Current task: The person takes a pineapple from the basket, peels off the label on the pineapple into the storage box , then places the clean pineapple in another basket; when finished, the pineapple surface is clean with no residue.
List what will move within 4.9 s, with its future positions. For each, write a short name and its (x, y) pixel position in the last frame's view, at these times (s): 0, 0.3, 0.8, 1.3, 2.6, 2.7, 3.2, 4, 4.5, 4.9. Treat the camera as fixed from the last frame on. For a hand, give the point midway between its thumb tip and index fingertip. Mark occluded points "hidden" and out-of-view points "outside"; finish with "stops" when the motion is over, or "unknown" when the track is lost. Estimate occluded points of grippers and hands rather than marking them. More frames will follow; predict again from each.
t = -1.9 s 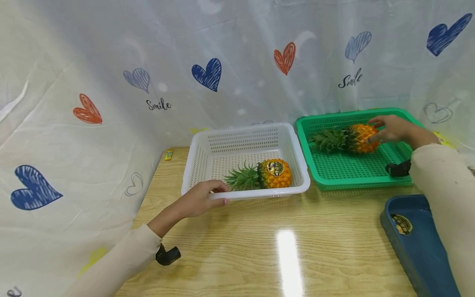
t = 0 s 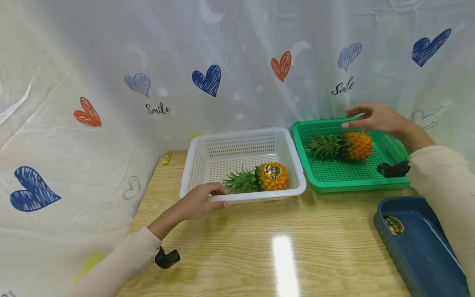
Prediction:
left hand: (227, 201) (226, 201) (226, 199) (199, 171) (186, 169) (186, 169) (191, 179) stops
right hand: (343, 119) (326, 123) (288, 139) (265, 153) (257, 174) (257, 174) (257, 174) (257, 175) (257, 174) (255, 170)

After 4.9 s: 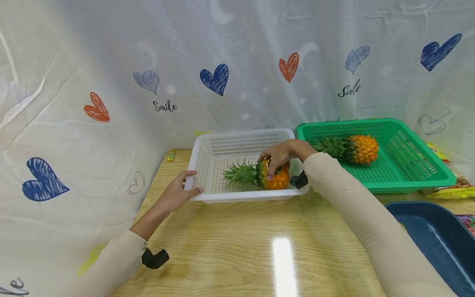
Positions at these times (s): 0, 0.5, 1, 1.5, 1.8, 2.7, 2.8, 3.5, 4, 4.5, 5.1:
pineapple with green crown: (265, 174) (264, 166) (273, 160) (285, 170) (292, 194) (305, 232) (302, 230) (292, 231) stops
round black and yellow label: (275, 166) (274, 158) (286, 151) (302, 159) (311, 182) (324, 226) (321, 225) (306, 226) stops
left hand: (197, 179) (197, 179) (198, 179) (198, 180) (197, 180) (198, 180) (198, 179) (198, 180) (198, 179) (191, 170) (226, 188)
right hand: (260, 170) (259, 161) (269, 154) (283, 164) (291, 185) (302, 226) (300, 226) (289, 226) (296, 228) stops

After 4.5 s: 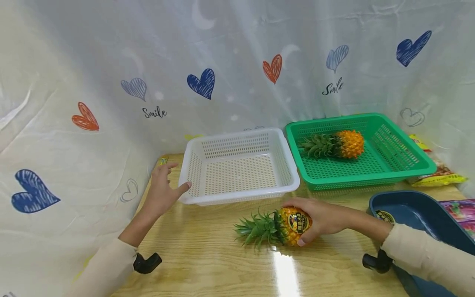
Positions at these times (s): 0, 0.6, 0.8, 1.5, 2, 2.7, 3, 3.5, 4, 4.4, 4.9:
left hand: (182, 174) (217, 188) (234, 199) (267, 224) stops
right hand: (288, 224) (287, 223) (287, 224) (287, 223) (291, 222) (295, 219) (296, 218) (296, 219) (296, 219) stops

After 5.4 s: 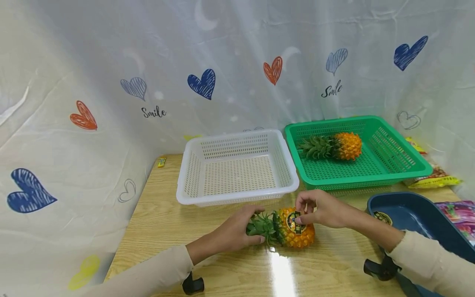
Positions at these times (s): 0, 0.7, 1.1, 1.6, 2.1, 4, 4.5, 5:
round black and yellow label: (295, 223) (295, 221) (297, 220) (305, 213) (334, 206) (399, 242) (399, 244) (398, 247)
right hand: (297, 219) (295, 217) (299, 219) (308, 211) (334, 203) (403, 237) unknown

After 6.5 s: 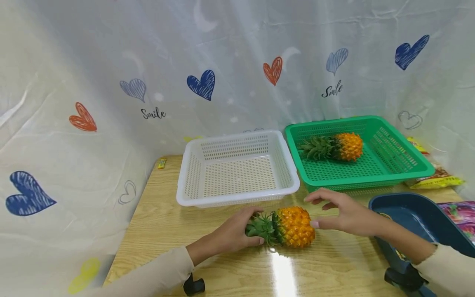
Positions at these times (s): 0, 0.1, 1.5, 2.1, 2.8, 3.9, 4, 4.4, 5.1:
pineapple with green crown: (284, 228) (284, 228) (281, 226) (283, 226) (297, 226) (341, 178) (343, 174) (351, 157) (357, 149)
left hand: (263, 225) (263, 224) (263, 224) (263, 225) (259, 223) (231, 198) stops
right hand: (308, 211) (301, 213) (279, 224) (281, 225) (297, 223) (342, 175) (344, 169) (351, 152) (356, 142)

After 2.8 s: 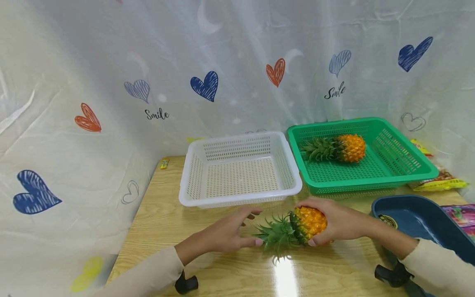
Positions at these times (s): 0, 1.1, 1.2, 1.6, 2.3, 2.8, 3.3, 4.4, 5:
pineapple with green crown: (299, 227) (343, 179) (346, 175) (353, 158) (360, 151) (355, 149) (353, 154) (352, 162) (352, 162)
left hand: (261, 224) (233, 199) stops
right hand: (299, 224) (344, 177) (346, 171) (354, 154) (359, 143) (353, 142) (350, 146) (351, 153) (351, 156)

